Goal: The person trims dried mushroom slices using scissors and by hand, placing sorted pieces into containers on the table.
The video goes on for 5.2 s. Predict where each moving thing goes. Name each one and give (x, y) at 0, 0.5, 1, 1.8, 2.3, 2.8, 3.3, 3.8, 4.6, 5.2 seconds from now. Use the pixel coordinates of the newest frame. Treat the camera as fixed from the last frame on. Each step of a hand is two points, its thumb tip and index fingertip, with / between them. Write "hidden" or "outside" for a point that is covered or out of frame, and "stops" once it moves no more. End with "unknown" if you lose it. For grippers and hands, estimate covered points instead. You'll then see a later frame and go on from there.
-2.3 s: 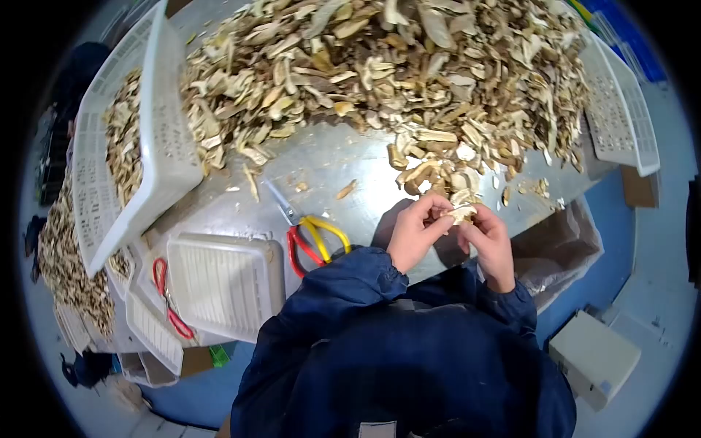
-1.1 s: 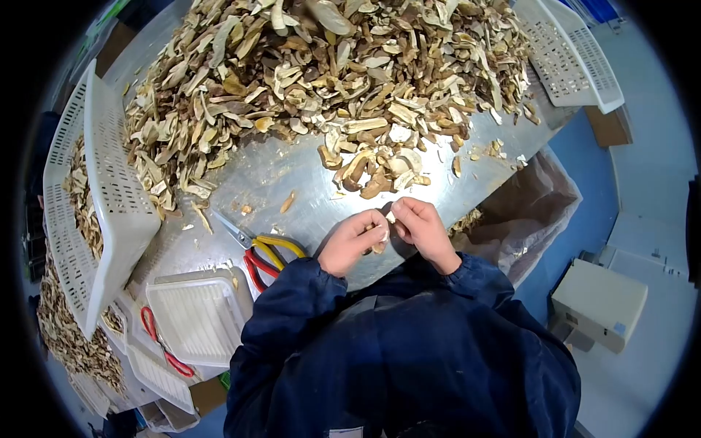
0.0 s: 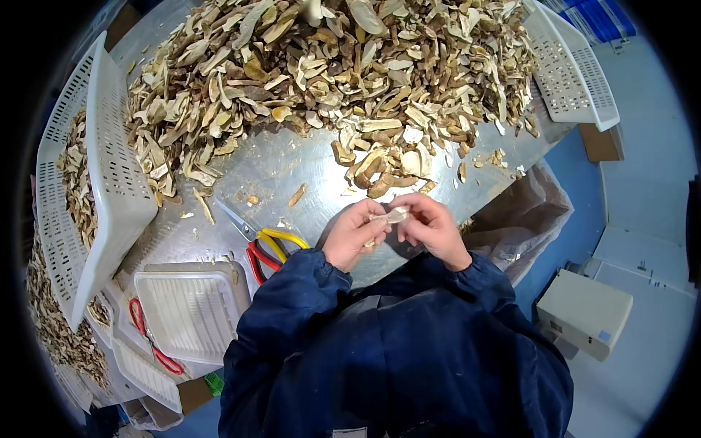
handful of dried mushroom slices: (370, 241) (367, 240) (368, 243) (371, 234) (368, 234) (356, 225) stops
left hand: (381, 220)/(386, 214) (383, 220)/(383, 217) (381, 222)/(381, 222) (358, 198)/(391, 205) (372, 214)/(389, 195) (349, 208)/(358, 184) (362, 211)/(369, 185) (361, 215)/(365, 191) (351, 203)/(363, 177) (353, 204)/(368, 178)
right hand: (403, 222)/(394, 208) (403, 222)/(400, 216) (390, 225)/(390, 228) (431, 181)/(438, 169) (431, 188)/(424, 195) (415, 194)/(413, 185) (417, 193)/(414, 191) (384, 225)/(388, 238) (388, 214)/(393, 195) (400, 196)/(403, 189)

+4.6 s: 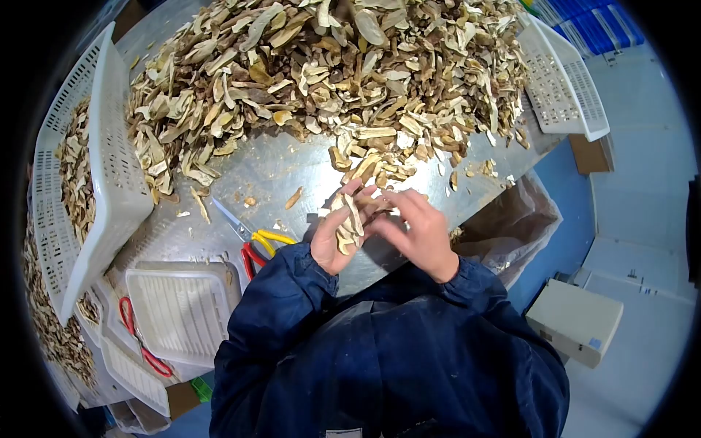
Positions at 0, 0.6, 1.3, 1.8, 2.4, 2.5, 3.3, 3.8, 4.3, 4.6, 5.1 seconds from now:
handful of dried mushroom slices: (347, 223) (352, 226) (354, 228) (354, 228) (357, 228) (358, 227) (364, 236) (381, 254) (380, 254) (372, 239) (361, 233)
left hand: (348, 206)/(359, 182) (349, 207)/(364, 183) (353, 207)/(368, 186) (347, 208)/(365, 193) (347, 206)/(367, 190) (347, 205)/(367, 188) (361, 213)/(383, 201) (376, 229)/(399, 229) (373, 226)/(402, 232) (353, 210)/(386, 213) (338, 205)/(368, 199)
right hand: (384, 217)/(388, 199) (394, 201)/(398, 194) (404, 193)/(403, 190) (385, 177)/(398, 174) (395, 174)/(397, 170) (394, 191)/(394, 189) (388, 171)/(382, 159) (372, 206)/(363, 192) (352, 203)/(350, 181) (373, 181)/(371, 162) (394, 273)/(416, 267)

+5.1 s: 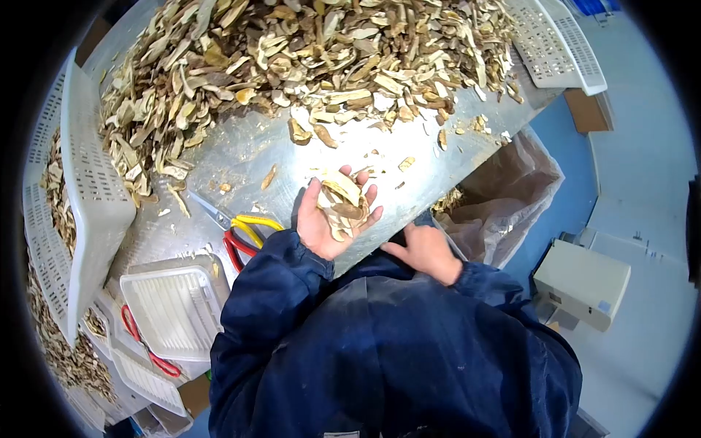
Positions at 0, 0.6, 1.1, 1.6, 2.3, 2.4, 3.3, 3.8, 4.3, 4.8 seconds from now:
handful of dried mushroom slices: (342, 205) (351, 213) (340, 209) (344, 210) (347, 211) (346, 211) (362, 204) (174, 315) stops
handful of dried mushroom slices: hidden hidden hidden hidden hidden hidden hidden hidden (309, 194) (347, 187)
left hand: (313, 178)/(345, 168) (332, 184)/(363, 175) (323, 183)/(349, 177) (326, 187)/(352, 179) (328, 188)/(354, 177) (326, 188)/(354, 177) (333, 185)/(363, 173) (141, 344)/(136, 311) (312, 199)/(309, 195) (347, 191)/(339, 195)
right hand: (387, 245)/(410, 236) (427, 203)/(419, 203) (481, 123)/(475, 128) (458, 110)/(452, 111) (455, 85)/(448, 86) (457, 90)/(452, 91) (422, 102)/(421, 105) (361, 122)/(359, 119) (323, 185)/(310, 175) (356, 192)/(355, 190)

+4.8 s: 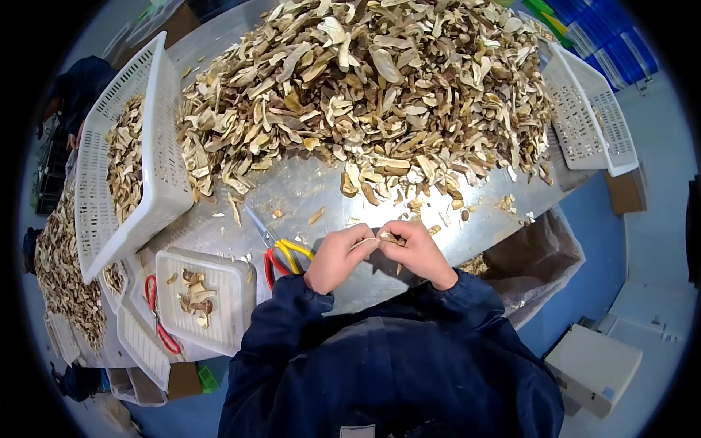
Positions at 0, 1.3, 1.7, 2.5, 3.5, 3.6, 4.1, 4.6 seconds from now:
handful of dried mushroom slices: (377, 239) (343, 225) (341, 229) (333, 231) (333, 223) (333, 226) (329, 227) (339, 226)
left hand: (376, 242)/(369, 244) (326, 201)/(352, 192) (325, 204)/(343, 202) (323, 205)/(334, 201) (316, 204)/(329, 194) (319, 204)/(330, 197) (314, 205)/(321, 201) (326, 204)/(341, 197)
right hand: (383, 245)/(383, 243) (386, 181)/(392, 175) (382, 190)/(379, 181) (372, 180)/(378, 175) (367, 182)/(366, 189) (369, 186)/(370, 196) (347, 174)/(357, 170) (360, 180)/(361, 179)

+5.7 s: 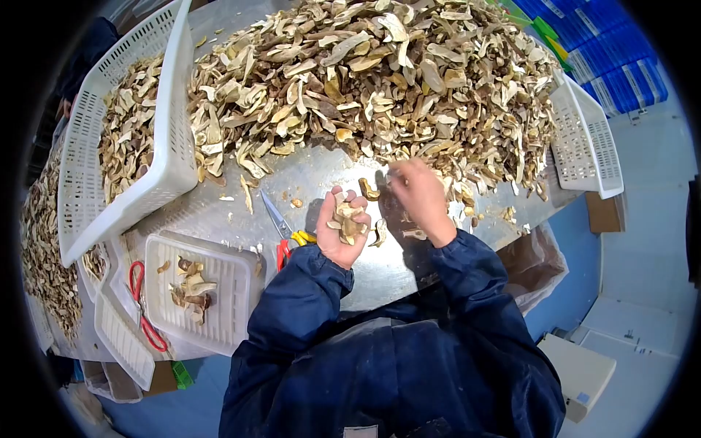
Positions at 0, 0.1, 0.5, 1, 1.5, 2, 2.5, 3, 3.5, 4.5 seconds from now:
handful of dried mushroom slices: (348, 222) (349, 223) (367, 226) (371, 229) (177, 292) hidden hidden hidden hidden hidden
handful of dried mushroom slices: hidden hidden hidden hidden (423, 189) (396, 232) (411, 255) (382, 258) (422, 268) (410, 244)
left hand: (328, 194)/(334, 190) (329, 195)/(336, 189) (353, 197)/(365, 192) (361, 206)/(377, 197) (179, 281)/(167, 270) (388, 257)/(387, 232) (410, 263)/(405, 262) (384, 244)/(390, 253) (435, 273)/(444, 267) (422, 248)/(428, 234)
right hand: (390, 179)/(395, 172) (373, 198)/(380, 187) (408, 181)/(395, 195) (417, 206)/(417, 201) (433, 194)/(432, 190) (397, 242)/(397, 247) (415, 251)/(419, 258) (420, 227)/(413, 226) (449, 201)/(451, 204) (436, 209)/(437, 208)

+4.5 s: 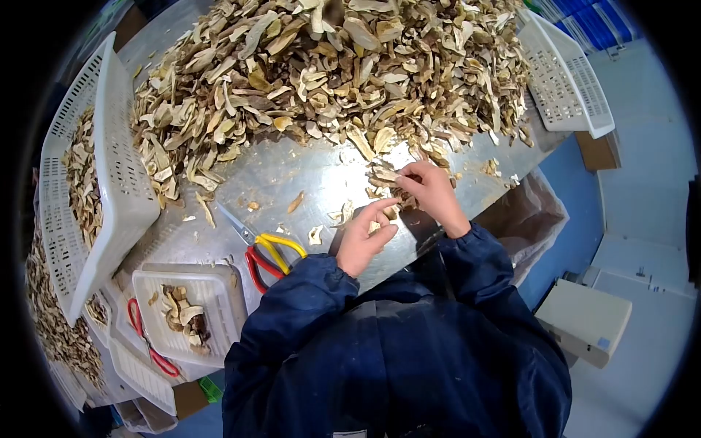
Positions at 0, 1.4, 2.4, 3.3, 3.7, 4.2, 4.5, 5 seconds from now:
handful of dried mushroom slices: (378, 224) (402, 247) (384, 250) (380, 218) (387, 230) (384, 241) (375, 233) (375, 230)
left hand: (392, 226)/(396, 209) (406, 253)/(405, 260) (392, 224)/(408, 242) (379, 215)/(386, 211) (385, 225)/(392, 229) (389, 222)/(397, 228) (377, 217)/(389, 215) (370, 206)/(388, 206)
right hand: (402, 179)/(404, 177) (401, 235)/(411, 255) (417, 210)/(419, 200) (390, 221)/(391, 233) (399, 213)/(398, 217) (420, 184)/(411, 176) (437, 165)/(439, 163) (424, 158)/(430, 155)

